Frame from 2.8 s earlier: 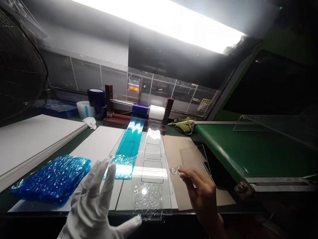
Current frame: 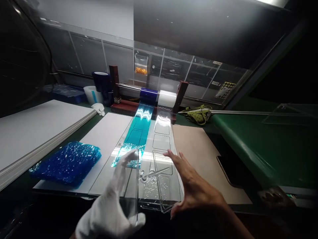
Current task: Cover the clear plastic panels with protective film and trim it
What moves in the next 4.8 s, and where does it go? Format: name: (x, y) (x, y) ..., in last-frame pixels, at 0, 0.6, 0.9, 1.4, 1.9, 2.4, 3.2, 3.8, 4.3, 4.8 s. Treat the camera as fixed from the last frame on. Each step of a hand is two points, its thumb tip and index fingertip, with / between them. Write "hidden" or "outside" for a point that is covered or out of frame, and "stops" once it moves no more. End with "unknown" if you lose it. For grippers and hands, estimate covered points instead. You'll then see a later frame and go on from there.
metal craft knife: (197, 175) (197, 175) (197, 175) (197, 175) (197, 175) (191, 180) (200, 232) outside outside (212, 181)
clear plastic panel: (130, 193) (141, 180) (141, 188) (146, 162) (150, 167) (161, 196) (185, 231) outside (231, 237) (168, 205)
clear plastic panel: (166, 181) (175, 177) (184, 185) (190, 156) (186, 146) stops
left hand: (134, 201)/(133, 151) (137, 182)/(145, 148) (133, 213)/(147, 158) (157, 169)/(139, 143) (161, 170)/(143, 149) (160, 217)/(162, 165) outside/(191, 192) outside/(253, 228) outside/(238, 198) (169, 189)/(182, 186)
right hand: (172, 214)/(172, 150) (187, 184)/(174, 154) (191, 209)/(193, 157) (185, 167)/(201, 140) (187, 154)/(191, 147) (193, 177)/(186, 178) outside/(190, 236) outside outside (201, 176)/(201, 170)

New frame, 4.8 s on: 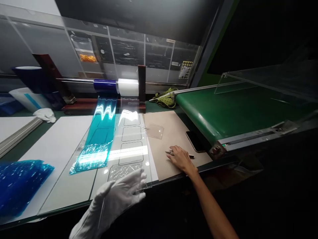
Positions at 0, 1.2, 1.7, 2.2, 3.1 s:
clear plastic panel: (124, 193) (129, 152) stops
clear plastic panel: (156, 131) (156, 131) (152, 132) (155, 129) (149, 174)
right hand: (169, 154)/(170, 149) (131, 160)/(127, 137) (141, 135)/(146, 122) (146, 123)/(146, 126) (149, 161)/(148, 167)

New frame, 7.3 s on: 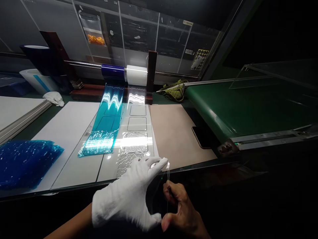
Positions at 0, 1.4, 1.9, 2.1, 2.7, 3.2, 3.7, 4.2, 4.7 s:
metal craft knife: (170, 192) (172, 142) stops
clear plastic panel: (158, 194) (132, 138) (137, 124) stops
panel with blue film: (97, 143) (97, 143) (97, 143) (97, 143) (97, 143) (96, 143) (81, 169) (76, 176) (77, 170)
blue protective film strip: (109, 112) (109, 112) (109, 112) (109, 112) (109, 112) (104, 110) (94, 122) (93, 127) (99, 123)
left hand: (162, 220)/(169, 163) (131, 146)/(96, 126) (103, 148)/(73, 137) (101, 143)/(73, 135) (96, 124)/(91, 126) (91, 132)/(85, 131) (65, 177)/(51, 183) (62, 188)/(39, 211) (46, 196)/(38, 203)
right hand: (162, 237)/(167, 202) (141, 145)/(143, 119) (142, 130)/(138, 109) (142, 130)/(137, 110) (138, 131)/(138, 110) (128, 132)/(129, 124) (86, 181)/(93, 194) (92, 209)/(97, 213) (171, 138)/(172, 140)

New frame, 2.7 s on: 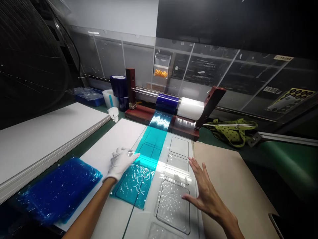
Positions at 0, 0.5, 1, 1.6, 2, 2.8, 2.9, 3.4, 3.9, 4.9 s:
metal craft knife: (236, 237) (236, 237) (236, 237) (236, 237) outside (178, 224) (185, 229) outside outside outside
clear plastic panel: (166, 233) (166, 233) (166, 233) (166, 233) (166, 233) (166, 233) (166, 233) (166, 233) outside (132, 182)
panel with blue film: (134, 184) (133, 186) (111, 233) outside (108, 238) stops
blue protective film strip: (154, 141) (150, 144) (140, 166) (138, 171) (144, 167) stops
left hand: (137, 155)/(131, 153) (132, 173)/(127, 163) outside/(79, 230) outside outside outside/(150, 226) outside/(151, 229) outside outside (130, 171)/(128, 172)
right hand: (183, 191)/(191, 162) (178, 205)/(179, 184) outside outside (232, 225)/(232, 227) (166, 217)/(164, 222) (173, 221)/(172, 228) outside outside outside

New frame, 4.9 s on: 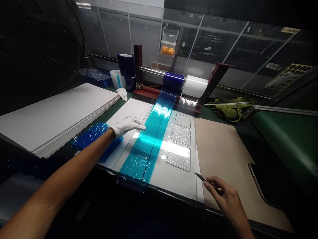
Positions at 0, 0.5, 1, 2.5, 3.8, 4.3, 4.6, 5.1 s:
metal craft knife: (211, 184) (211, 182) (182, 138) (211, 171) hidden (161, 155) (146, 149) (188, 169)
clear plastic panel: (178, 157) (178, 157) (178, 157) (178, 157) (157, 125) stops
left hand: (147, 129)/(144, 131) (147, 126)/(145, 119) (166, 145)/(164, 143) (159, 154)/(174, 155) (161, 110)/(159, 101) (127, 164)/(129, 157) (125, 166)/(125, 163) (121, 173)/(122, 184)
right hand: (205, 182)/(203, 182) (208, 181)/(206, 179) (176, 136)/(175, 140) (204, 167)/(203, 171) unknown

